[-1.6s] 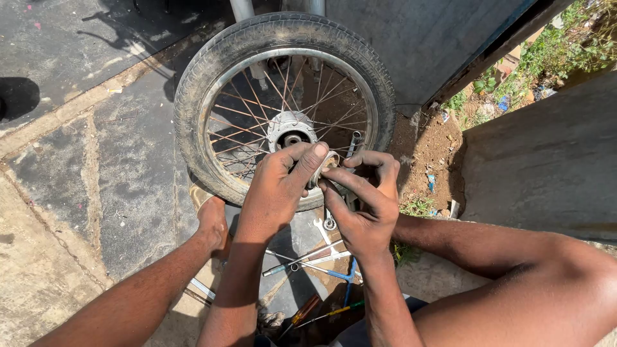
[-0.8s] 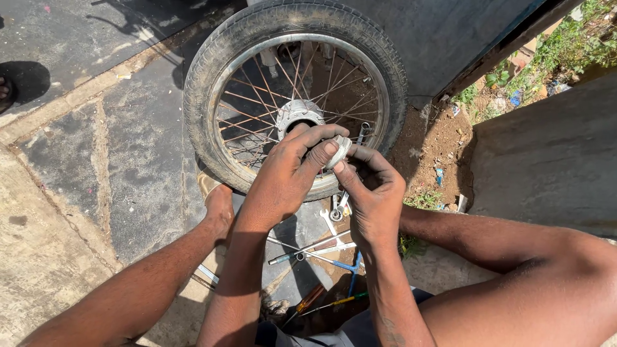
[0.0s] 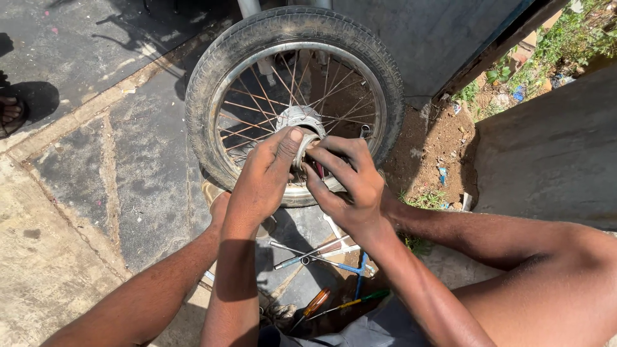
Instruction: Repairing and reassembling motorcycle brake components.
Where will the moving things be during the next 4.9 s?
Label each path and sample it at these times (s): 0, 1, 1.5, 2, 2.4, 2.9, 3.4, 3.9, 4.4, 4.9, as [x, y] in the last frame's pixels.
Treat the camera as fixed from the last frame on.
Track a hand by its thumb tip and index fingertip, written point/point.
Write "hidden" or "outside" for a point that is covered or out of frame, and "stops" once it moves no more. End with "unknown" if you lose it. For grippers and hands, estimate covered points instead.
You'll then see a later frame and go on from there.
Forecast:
small round metal hub fitting: [305, 150] [353, 156] [343, 148] [334, 148] [336, 152] [349, 162] [358, 161] [343, 159] stops
left hand: [299, 132]/[314, 138] [367, 179]/[345, 137] [350, 156]/[343, 136] [337, 157]/[349, 147] [339, 176]/[340, 143] [346, 178]/[353, 154] [348, 171]/[356, 154] [340, 169]/[346, 151] [345, 164]/[348, 145] [342, 160]/[352, 145]
right hand: [309, 167]/[312, 148] [374, 158]/[367, 148] [348, 164]/[355, 143] [344, 172]/[342, 152] [342, 176]/[345, 152] [349, 184]/[357, 164] [361, 182]/[369, 166] [357, 172]/[360, 153] [363, 160]/[367, 150] [357, 172]/[366, 151]

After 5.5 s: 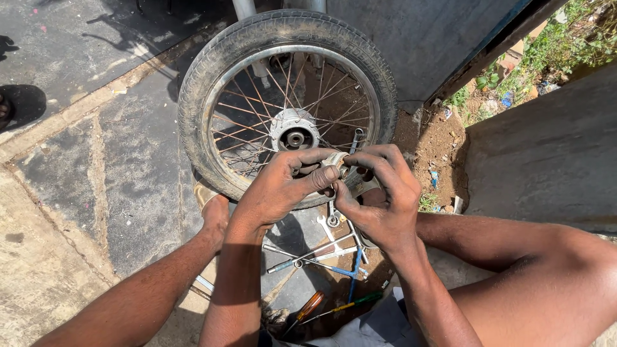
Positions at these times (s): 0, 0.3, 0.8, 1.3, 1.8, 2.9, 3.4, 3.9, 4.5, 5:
spoked motorcycle wheel: [288, 113] [288, 113] [288, 113] [288, 113] [288, 113] [288, 113] [268, 113] [280, 119] [272, 115] [197, 127]
small round metal hub fitting: [335, 165] [344, 164] [346, 164] [346, 162] [343, 162] [370, 140] [409, 124] [320, 292] stops
left hand: [339, 176]/[344, 160] [345, 180]/[347, 161] [345, 172]/[352, 161] [339, 169]/[349, 162] [326, 166]/[340, 165] [303, 147]/[316, 160] [213, 155]/[222, 153] [197, 161]/[201, 161] [248, 191]/[214, 178] [227, 162]/[217, 156]
right hand: [340, 183]/[351, 158] [346, 178]/[360, 159] [361, 166]/[363, 165] [344, 182]/[351, 157] [341, 180]/[340, 158] [365, 142]/[366, 136] [415, 101]/[409, 113] [345, 190]/[347, 185] [403, 81]/[388, 89] [278, 93]/[314, 82]

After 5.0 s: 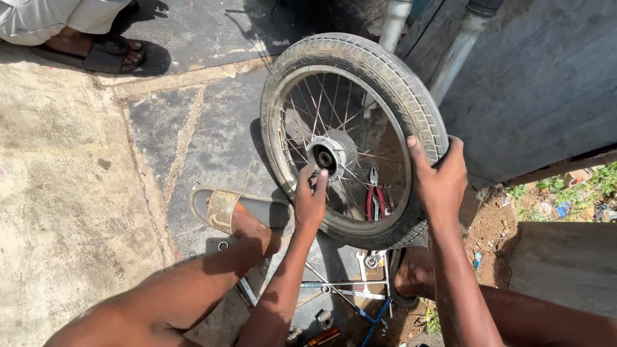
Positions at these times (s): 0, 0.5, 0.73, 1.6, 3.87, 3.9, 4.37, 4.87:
spoked motorcycle wheel: [349, 143] [307, 126] [279, 109] [233, 105] [80, 335] [76, 336] outside [100, 267]
left hand: [325, 173]/[313, 163] [368, 188]/[303, 133] [285, 148]/[241, 110] [189, 96]/[142, 63] outside outside outside [326, 213]/[299, 170]
right hand: [411, 138]/[440, 138] [357, 164]/[352, 136] [288, 157]/[298, 105] [488, 239]/[478, 208] unknown

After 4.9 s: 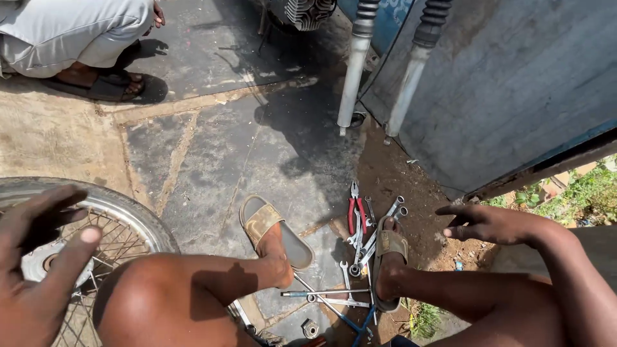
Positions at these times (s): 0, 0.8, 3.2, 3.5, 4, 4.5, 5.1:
drum brake plate with shoes and cable: [356, 120] [356, 120] [356, 120] [356, 120] [356, 120] [356, 120] [395, 105]
dark piece of sandpaper: hidden hidden hidden hidden [383, 148] [430, 82] [408, 55]
left hand: [199, 217]/[184, 178] [311, 278]/[308, 282] [308, 262]/[306, 257] [311, 241]/[312, 240] [378, 142]/[377, 134] [396, 62]/[374, 70] [369, 47]/[361, 54]
right hand: [444, 238]/[441, 213] [404, 217]/[396, 200] [407, 165]/[406, 144] [409, 145]/[406, 126] [380, 137]/[376, 125] [429, 82]/[419, 71] [421, 68]/[411, 52]

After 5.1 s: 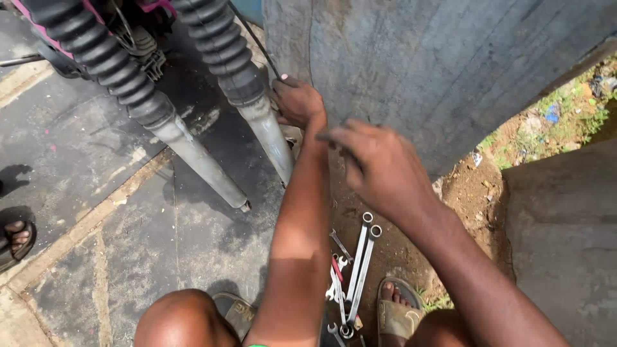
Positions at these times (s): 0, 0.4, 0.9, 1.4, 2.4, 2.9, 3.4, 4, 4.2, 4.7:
drum brake plate with shoes and cable: [321, 186] [384, 190] outside hidden hidden hidden hidden outside outside outside
dark piece of sandpaper: [330, 140] [376, 183] [430, 233] [378, 259] [355, 276] [434, 317] [387, 341] outside outside outside
left hand: [287, 78]/[283, 86] [361, 100]/[363, 94] [445, 100]/[450, 94] [310, 303]/[410, 303] [286, 302]/outside [244, 304]/[363, 342] [302, 302]/[346, 309] [280, 302]/[310, 313] [296, 302]/[313, 308] [297, 292]/[310, 291]
right hand: [357, 153]/[333, 134] [385, 174]/[411, 161] [414, 209]/[431, 238] [373, 216]/[378, 269] [369, 210]/[334, 271] [405, 254]/[401, 257] outside/[391, 328] outside outside outside

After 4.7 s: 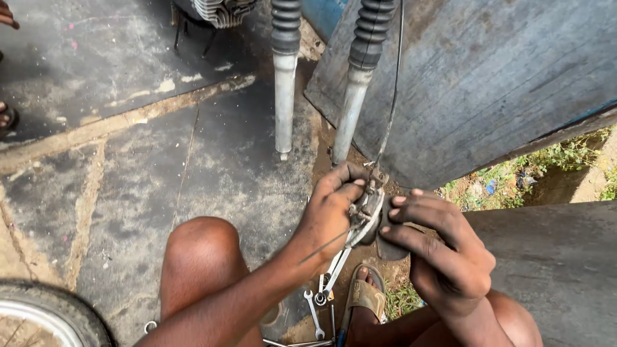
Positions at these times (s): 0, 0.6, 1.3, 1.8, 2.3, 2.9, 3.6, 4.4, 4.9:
drum brake plate with shoes and cable: [367, 216] [372, 225] [378, 216] [372, 217] [368, 213] [374, 216] [369, 233] [366, 232] [364, 240]
dark piece of sandpaper: [390, 236] [388, 223] [397, 203] [371, 244] [372, 229] [378, 235] [391, 233] [395, 211] [418, 214]
left hand: [360, 190]/[372, 190] [365, 197]/[379, 194] [370, 193]/[384, 193] [368, 196]/[385, 192] [364, 192]/[377, 201] [369, 197]/[383, 197] [370, 200]/[381, 202] [363, 205]/[370, 201] [363, 216]/[377, 210]
right hand: [398, 238]/[386, 229] [398, 222]/[388, 211] [406, 212]/[393, 200] [388, 232]/[373, 232] [378, 228]/[371, 221] [394, 231]/[382, 226] [409, 225]/[393, 213] [416, 222]/[393, 214] [429, 218]/[421, 209]

